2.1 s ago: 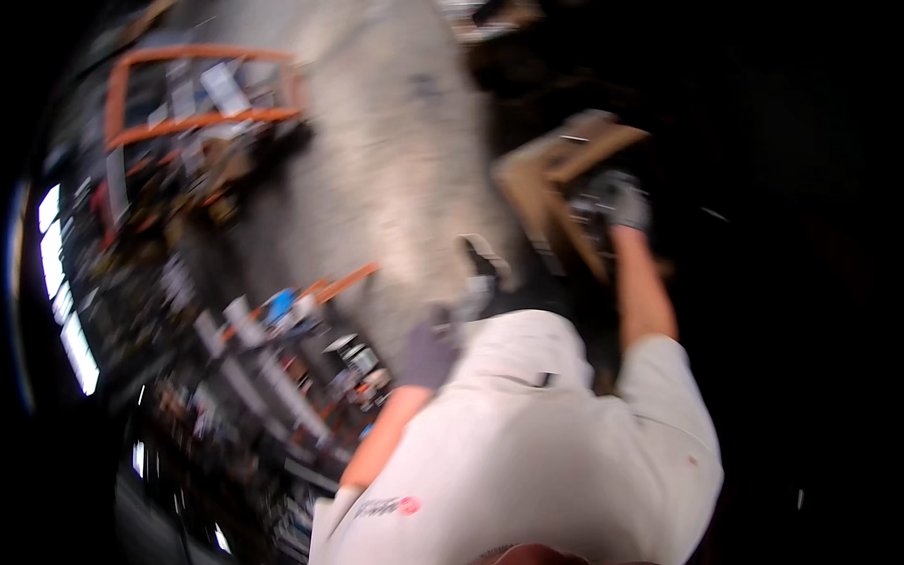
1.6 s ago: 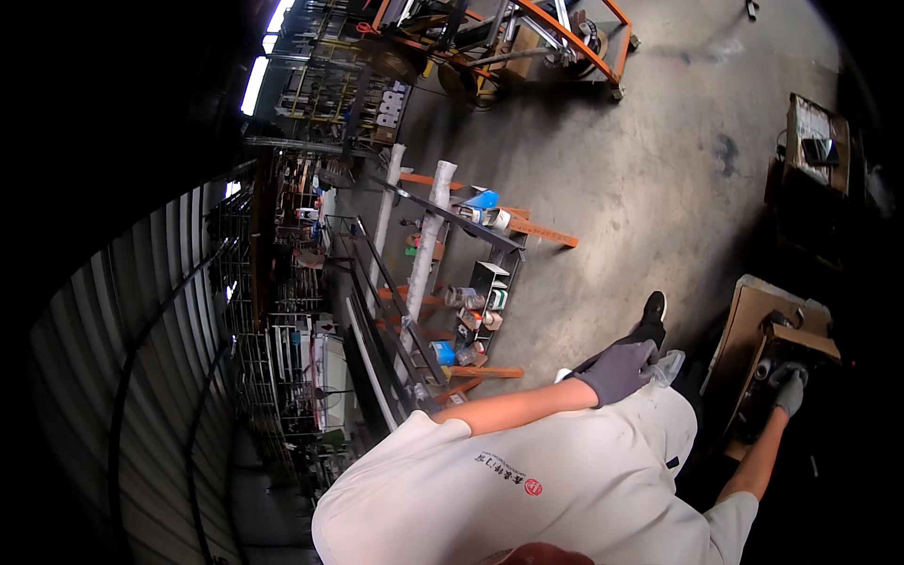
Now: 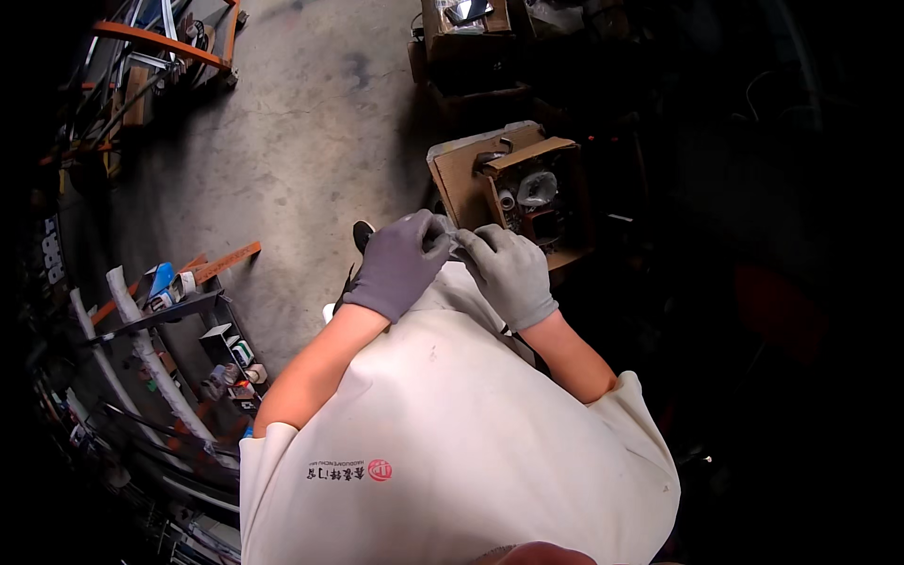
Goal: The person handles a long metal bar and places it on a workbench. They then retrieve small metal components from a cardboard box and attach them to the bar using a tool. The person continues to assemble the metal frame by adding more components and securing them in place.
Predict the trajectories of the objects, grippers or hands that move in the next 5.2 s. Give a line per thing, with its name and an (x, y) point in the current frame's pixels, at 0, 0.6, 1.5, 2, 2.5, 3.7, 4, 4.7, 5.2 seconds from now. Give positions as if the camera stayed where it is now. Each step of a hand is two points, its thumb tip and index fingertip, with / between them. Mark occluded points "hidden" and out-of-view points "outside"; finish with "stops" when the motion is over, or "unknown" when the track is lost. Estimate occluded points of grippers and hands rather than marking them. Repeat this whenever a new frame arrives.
small clear plastic bag: (445, 233) (459, 253) (480, 264) (478, 255) (482, 245) (450, 270) (461, 263) (468, 258) (443, 265)
left hand: (444, 240)/(434, 234) (447, 261)/(439, 259) (465, 275)/(457, 274) (466, 262)/(458, 261) (468, 257)/(461, 255) (437, 284)/(429, 284) (445, 277)/(438, 276) (452, 265)/(445, 263) (429, 275)/(421, 275)
right hand: (466, 255)/(462, 238) (548, 237)/(551, 234) (543, 238)/(547, 233) (550, 237)/(552, 234) (484, 275)/(484, 261) (525, 228)/(530, 226) (541, 231)/(544, 229) (556, 237)/(560, 233) (535, 233)/(541, 221)

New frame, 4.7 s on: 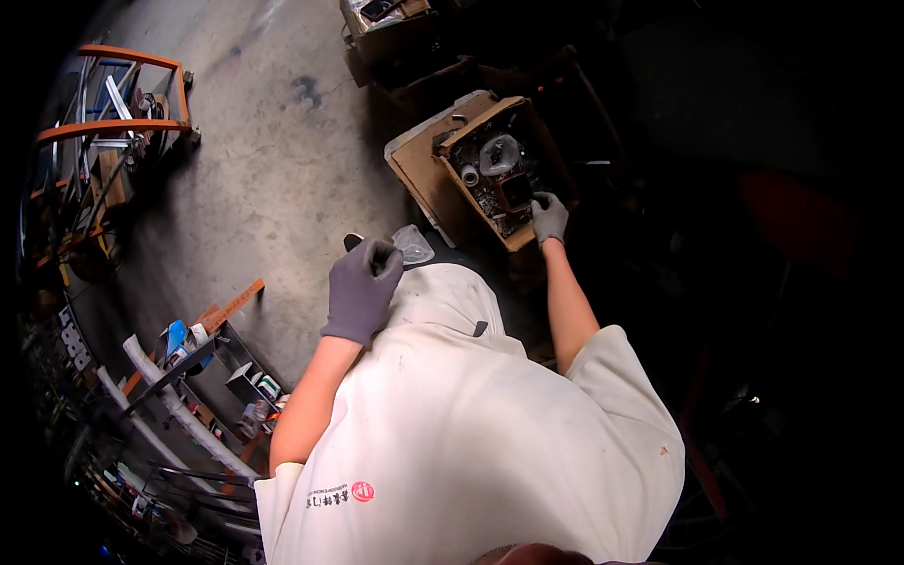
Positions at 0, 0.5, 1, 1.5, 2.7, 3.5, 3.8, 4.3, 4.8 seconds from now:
small clear plastic bag: (412, 246) (395, 259) (404, 250) (420, 233) (402, 249) (412, 244) (409, 247) (399, 243) (403, 235)
left hand: (397, 257)/(391, 257) (382, 273)/(375, 275) (388, 263)/(383, 267) (405, 241)/(399, 242) (389, 264)/(382, 266) (397, 259)/(390, 260) (396, 259)/(390, 256) (384, 252)/(379, 254) (390, 242)/(382, 241)
right hand: (533, 201)/(537, 195) (514, 202)/(518, 189) (517, 193)/(520, 191) (502, 211)/(500, 199) (509, 206)/(519, 198) (522, 199)/(529, 198) (526, 197)/(530, 195) (528, 194)/(532, 192) (489, 203)/(446, 204)

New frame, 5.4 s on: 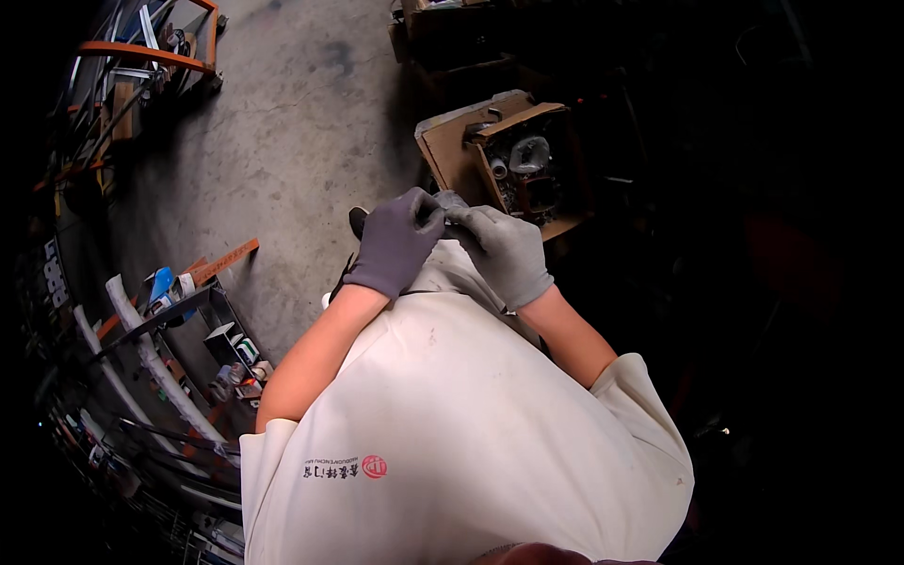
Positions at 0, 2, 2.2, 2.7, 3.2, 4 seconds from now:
small clear plastic bag: (449, 206) (470, 208) (467, 202) (446, 206) (415, 247) (383, 271)
left hand: (440, 214)/(431, 210) (453, 216)/(445, 215) (451, 212)/(444, 211) (432, 215)/(424, 215) (409, 258)/(398, 253) (370, 283)/(364, 282)
right hand: (459, 232)/(454, 213) (531, 210)/(526, 200) (483, 230)/(478, 214) (563, 200)/(565, 197) (529, 196)/(531, 196) (528, 191)/(531, 188)

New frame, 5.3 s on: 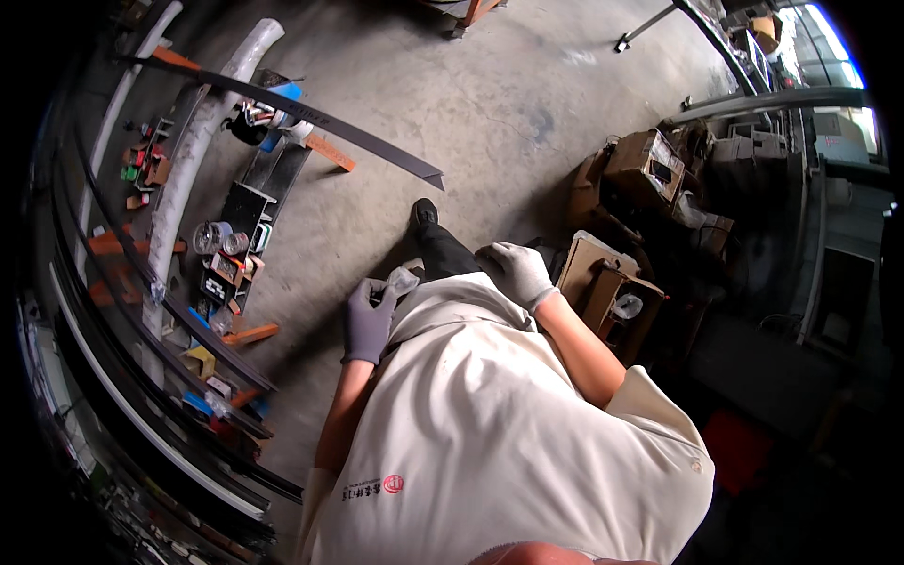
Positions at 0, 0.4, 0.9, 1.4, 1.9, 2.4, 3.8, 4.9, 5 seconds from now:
small clear plastic bag: (403, 281) (477, 259) (542, 189) (545, 179) (511, 168) (527, 170) (620, 173) (342, 223) (342, 206)
long dark metal bar: (304, 113) (304, 113) (304, 113) (304, 113) (304, 113) (304, 113) (304, 113) (223, 84) (236, 86)
left hand: (392, 287)/(389, 292) (461, 263)/(457, 261) (535, 209)/(527, 206) (495, 177)/(491, 178) (454, 179)/(448, 179) (486, 171)/(483, 172) (616, 159)/(616, 158) (353, 214)/(353, 204) (354, 198)/(356, 189)
right hand: (484, 262)/(483, 258) (523, 279)/(525, 269) (547, 206)/(549, 206) (541, 194)/(543, 197) (508, 185)/(512, 187) (522, 186)/(526, 191) (660, 144)/(647, 132) (318, 163)/(322, 160) (334, 144)/(342, 142)

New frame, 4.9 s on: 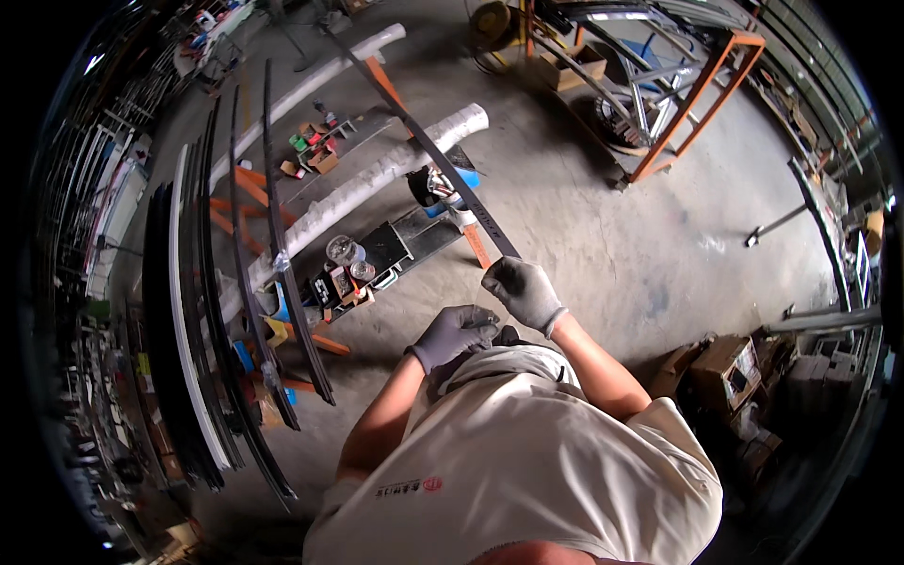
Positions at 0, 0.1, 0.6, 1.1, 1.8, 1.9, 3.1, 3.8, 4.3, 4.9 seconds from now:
small clear plastic bag: (483, 332) (487, 322) (514, 245) (493, 215) (464, 197) (463, 195) (453, 186) stops
long dark metal bar: (431, 150) (439, 157) (438, 182) (438, 182) (436, 164) (435, 163) (468, 193) stops
left hand: (492, 328)/(495, 319) (498, 315)/(501, 308) (514, 240)/(521, 238) (485, 205)/(502, 212) (457, 184)/(453, 178) (456, 183)/(452, 176) (547, 294)/(530, 297) (666, 416)/(657, 414) (661, 424)/(652, 424) (628, 458)/(617, 461)
right hand: (488, 279)/(492, 277) (504, 269)/(509, 269) (560, 235)/(564, 234) (532, 213)/(533, 215) (471, 202)/(477, 219) (471, 203)/(478, 220) (449, 448)/(444, 454) (630, 494)/(625, 497) (649, 462)/(646, 467) (690, 439)/(690, 436)

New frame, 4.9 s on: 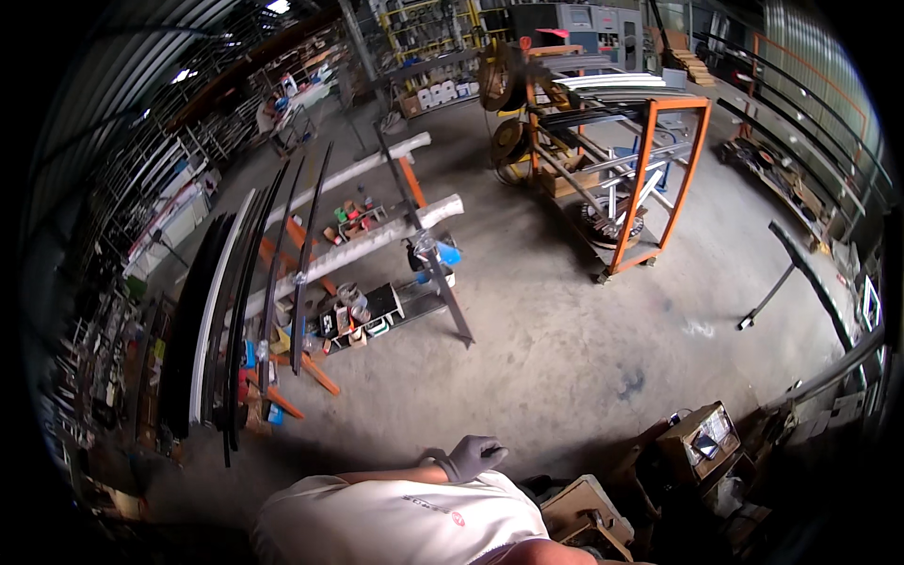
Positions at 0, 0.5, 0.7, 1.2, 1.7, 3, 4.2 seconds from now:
small roll of clear wrapping film: hidden (487, 399) (376, 363) (318, 320) (348, 249) (405, 213) (443, 239)
left hand: (506, 452)/(497, 455) (401, 399)/(402, 404) (339, 378)/(339, 373) (303, 330)/(300, 315) (344, 262)/(343, 258) (401, 216)/(399, 219) (429, 250)/(437, 255)
right hand: (629, 492)/(634, 493) (481, 402)/(490, 376) (368, 356)/(375, 332) (319, 301)/(315, 301) (353, 240)/(350, 236) (406, 220)/(416, 211) (442, 247)/(441, 244)

